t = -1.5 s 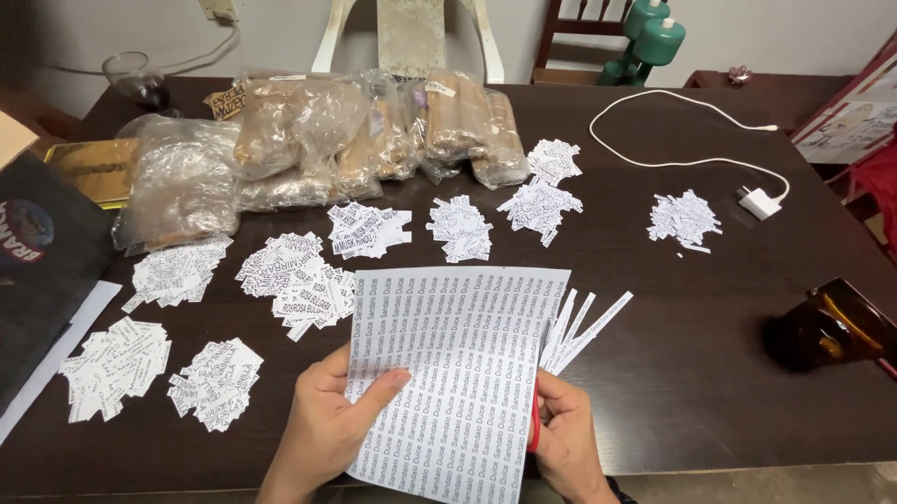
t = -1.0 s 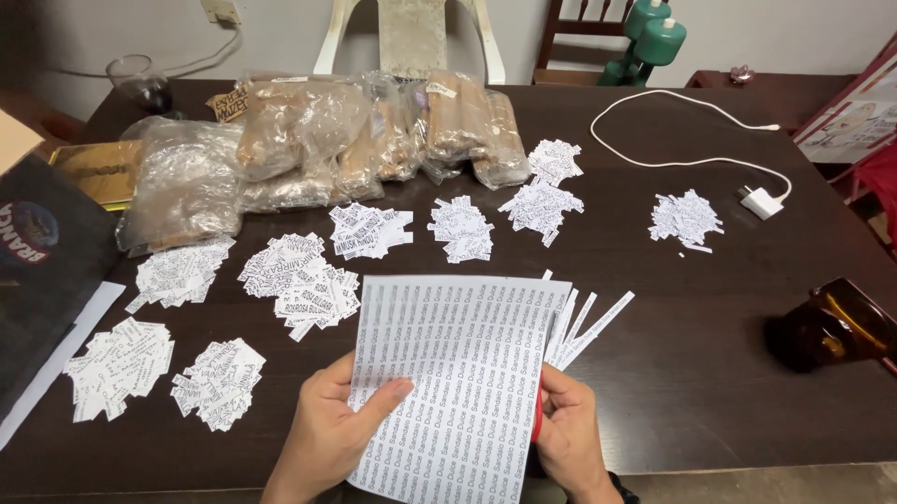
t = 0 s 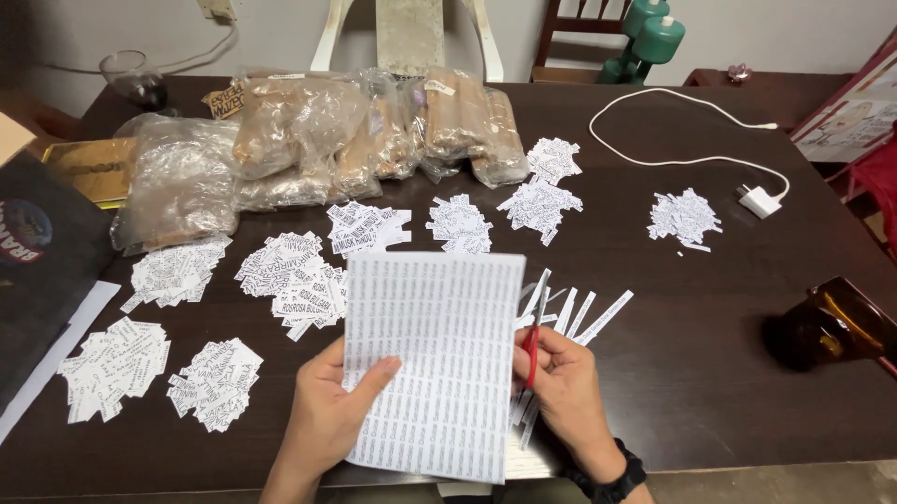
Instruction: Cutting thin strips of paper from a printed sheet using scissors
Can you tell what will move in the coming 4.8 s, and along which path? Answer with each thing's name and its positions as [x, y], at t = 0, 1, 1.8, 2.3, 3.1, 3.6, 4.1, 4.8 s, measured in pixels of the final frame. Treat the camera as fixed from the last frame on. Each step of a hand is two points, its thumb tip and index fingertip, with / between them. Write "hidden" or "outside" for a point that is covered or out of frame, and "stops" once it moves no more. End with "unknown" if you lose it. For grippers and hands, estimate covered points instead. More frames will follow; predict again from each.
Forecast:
printed paper sheet: [432, 364] [398, 294] [404, 300] [406, 305] [420, 322] [425, 331] [430, 349] [438, 367]
red-handled scissors: [533, 340] [501, 431] [503, 423] [504, 417] [508, 422] [511, 427] [517, 431] [522, 422]
left hand: [394, 365]/[398, 337] [362, 319]/[349, 292] [367, 325]/[355, 299] [371, 329]/[358, 303] [378, 333]/[369, 298] [385, 338]/[382, 307] [391, 352]/[388, 320] [398, 366]/[400, 339]
right hand: [508, 348]/[509, 356] [478, 466]/[472, 452] [479, 457]/[475, 447] [476, 452]/[476, 442] [478, 445]/[471, 432] [473, 448]/[464, 422] [478, 440]/[465, 412] [485, 441]/[465, 402]

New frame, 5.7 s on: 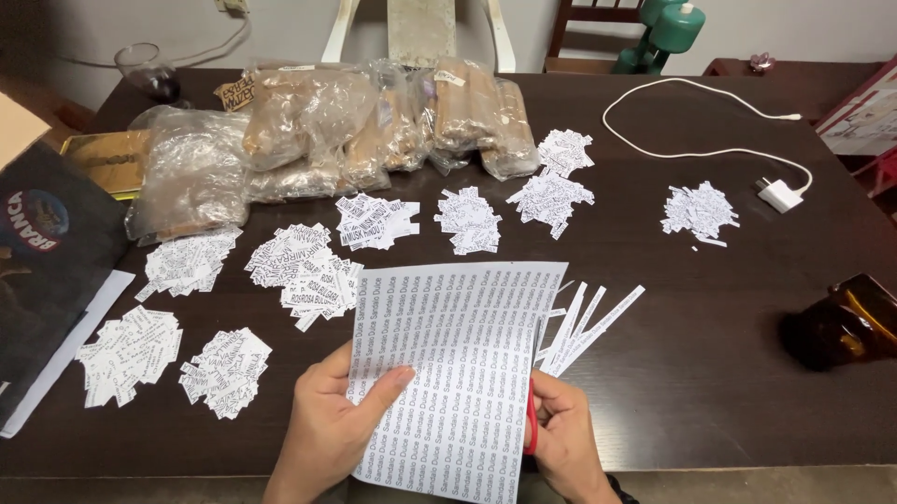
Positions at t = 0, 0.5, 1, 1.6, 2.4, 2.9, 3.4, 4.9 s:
printed paper sheet: [448, 378] [449, 385] [449, 392] [437, 379] [406, 292] [403, 294] [412, 302] [438, 336]
red-handled scissors: [533, 399] [535, 397] [538, 393] [533, 342] [501, 432] [499, 428] [503, 423] [515, 432]
left hand: [407, 376]/[406, 336] [409, 388]/[411, 350] [413, 396]/[416, 360] [405, 376]/[407, 345] [372, 314]/[359, 286] [370, 315]/[360, 291] [381, 322]/[371, 294] [397, 339]/[394, 310]
right hand: [504, 425]/[483, 386] [505, 416]/[488, 373] [504, 400]/[493, 361] [509, 353]/[520, 370] [477, 466]/[471, 451] [470, 459]/[472, 453] [473, 453]/[472, 445] [478, 442]/[474, 437]

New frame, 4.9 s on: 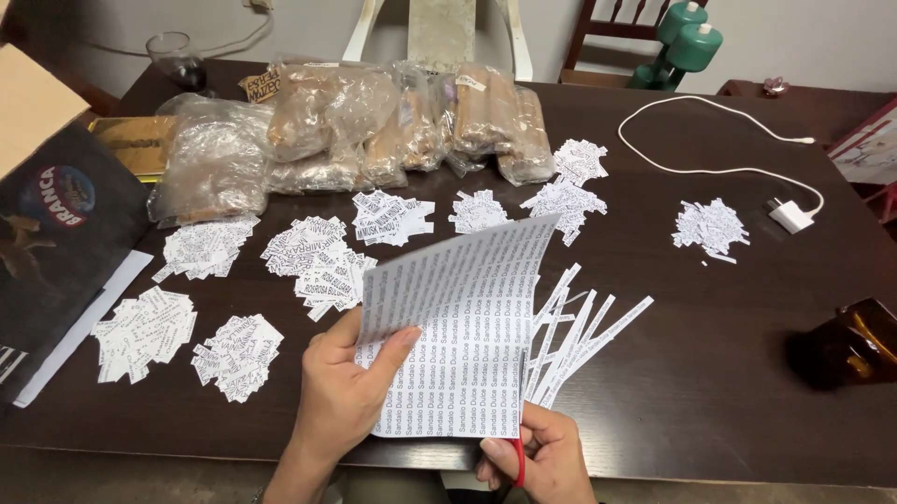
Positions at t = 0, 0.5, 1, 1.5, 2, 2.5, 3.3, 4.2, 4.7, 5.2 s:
printed paper sheet: [451, 333] [447, 329] [458, 355] [453, 358] [451, 366] [451, 355] [457, 374] [442, 341] [414, 291] [416, 289]
red-handled scissors: [520, 434] [517, 443] [523, 440] [522, 437] [524, 419] [524, 398] [535, 381] [532, 302] [673, 221] [668, 245]
thin paper strip: hidden hidden hidden hidden [537, 434] [539, 421] [548, 410] [542, 339] [686, 240] [546, 412]
left hand: [411, 334]/[410, 306] [410, 332]/[411, 312] [418, 349]/[421, 338] [418, 357]/[420, 326] [417, 364]/[418, 327] [419, 362]/[414, 322] [423, 378]/[427, 342] [416, 341]/[420, 316] [390, 310]/[384, 287] [391, 310]/[382, 284]
right hand: [483, 442]/[478, 437] [478, 445]/[469, 426] [482, 441]/[473, 421] [482, 432]/[476, 407] [481, 412]/[476, 398] [486, 390]/[483, 364] [489, 388]/[487, 368] [511, 311]/[512, 326] [628, 236]/[663, 211] [635, 266]/[654, 246]

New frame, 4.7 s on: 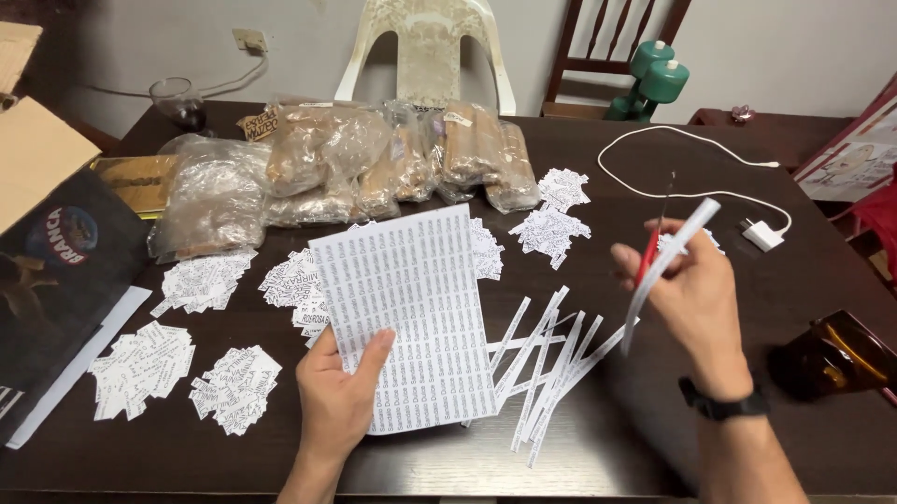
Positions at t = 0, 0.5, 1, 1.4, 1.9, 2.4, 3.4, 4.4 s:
printed paper sheet: [411, 319] [413, 317] [433, 306] [437, 323] [436, 323] [447, 336] [453, 350] [469, 363]
red-handled scissors: [652, 245] [650, 268] [523, 473] [520, 464] [516, 459] [519, 455] [523, 452] [530, 448]
thin paper strip: [662, 263] [543, 432] [543, 432] [543, 432] [543, 432] hidden hidden hidden
left hand: [388, 338]/[381, 316] [389, 338]/[380, 313] [409, 330]/[396, 303] [412, 342]/[402, 317] [409, 342]/[399, 316] [418, 351]/[409, 318] [425, 358]/[423, 323] [438, 364]/[442, 336]
right hand: [611, 260]/[642, 236] [620, 288]/[636, 269] outside/[492, 493] [491, 503]/[488, 483] [487, 491]/[489, 485] [489, 484]/[486, 472] [485, 476]/[479, 449] [486, 462]/[485, 414]

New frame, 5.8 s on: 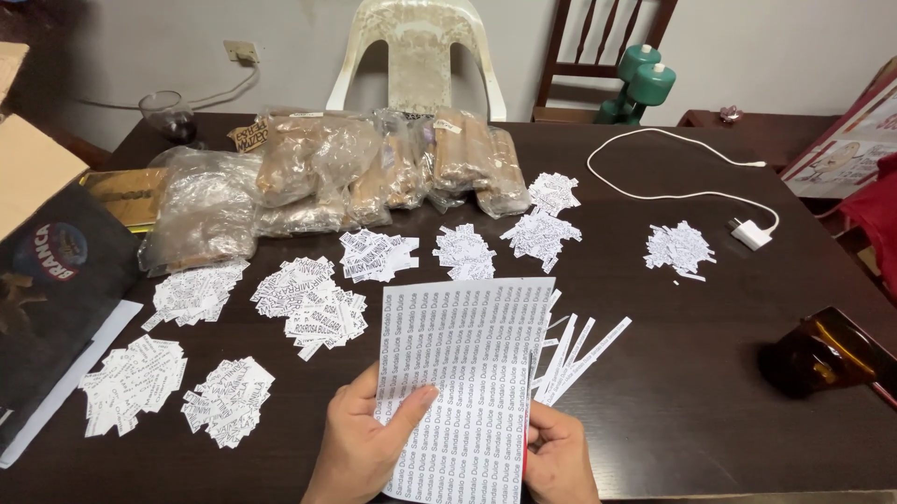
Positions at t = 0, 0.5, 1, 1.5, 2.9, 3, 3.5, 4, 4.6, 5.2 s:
printed paper sheet: [458, 392] [457, 393] [458, 397] [459, 396] [404, 308] [414, 317] [419, 325] [420, 326] [426, 334] [438, 348]
red-handled scissors: [528, 427] [528, 418] [528, 411] [529, 401] [495, 464] [498, 461] [498, 456] [496, 454] [497, 449] [504, 458]
left hand: [430, 394]/[430, 357] [430, 398]/[431, 365] [431, 401]/[434, 364] [431, 401]/[434, 364] [388, 331]/[373, 305] [396, 338]/[381, 310] [398, 343]/[388, 317] [398, 344]/[386, 310] [403, 347]/[399, 318] [415, 358]/[416, 337]
right hand: [484, 438]/[484, 406] [485, 425]/[480, 395] [487, 419]/[487, 381] [489, 398]/[489, 367] outside/[463, 486] [466, 498]/[468, 486] [466, 492]/[469, 482] [464, 486]/[471, 486] [463, 474]/[472, 481] [469, 470]/[462, 447]

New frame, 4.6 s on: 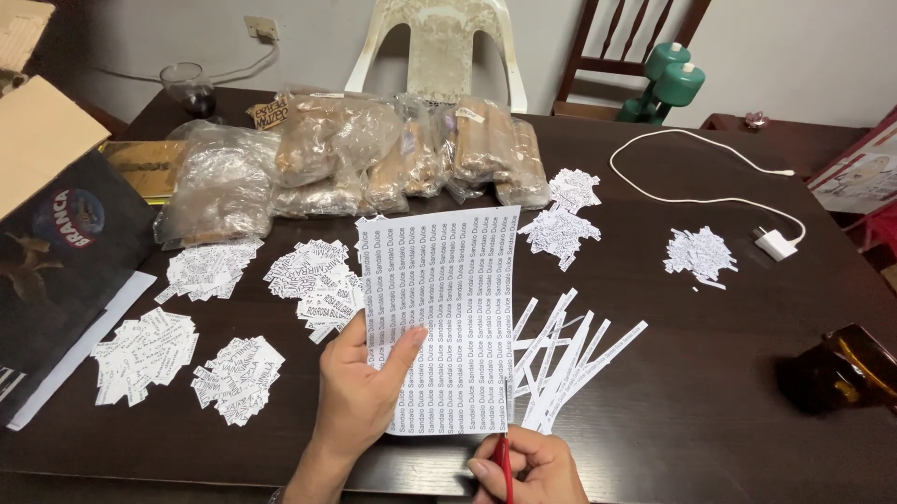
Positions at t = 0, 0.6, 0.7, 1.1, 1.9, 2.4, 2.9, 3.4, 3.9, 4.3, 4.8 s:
printed paper sheet: [443, 322] [454, 337] [453, 338] [459, 345] [470, 368] [475, 379] [479, 385] [484, 391] stops
red-handled scissors: [505, 442] [511, 452] [511, 452] [515, 451] [527, 440] [533, 437] [538, 431] [544, 421] [549, 412] [551, 409] [553, 388]
left hand: [420, 335]/[416, 305] [431, 346]/[432, 325] [431, 346]/[433, 324] [437, 347]/[442, 323] [446, 370]/[450, 337] [452, 377]/[456, 347] [456, 382]/[457, 344] [458, 389]/[459, 351] [460, 394]/[465, 358] stops
right hand: [469, 465]/[477, 472] [475, 461]/[468, 438] [474, 460]/[467, 445] [472, 456]/[473, 419] [476, 452]/[474, 422] [494, 447]/[485, 414] [498, 433]/[486, 400] [499, 420]/[495, 398] [507, 410]/[504, 384] [505, 411]/[507, 373] [512, 383]/[513, 356]

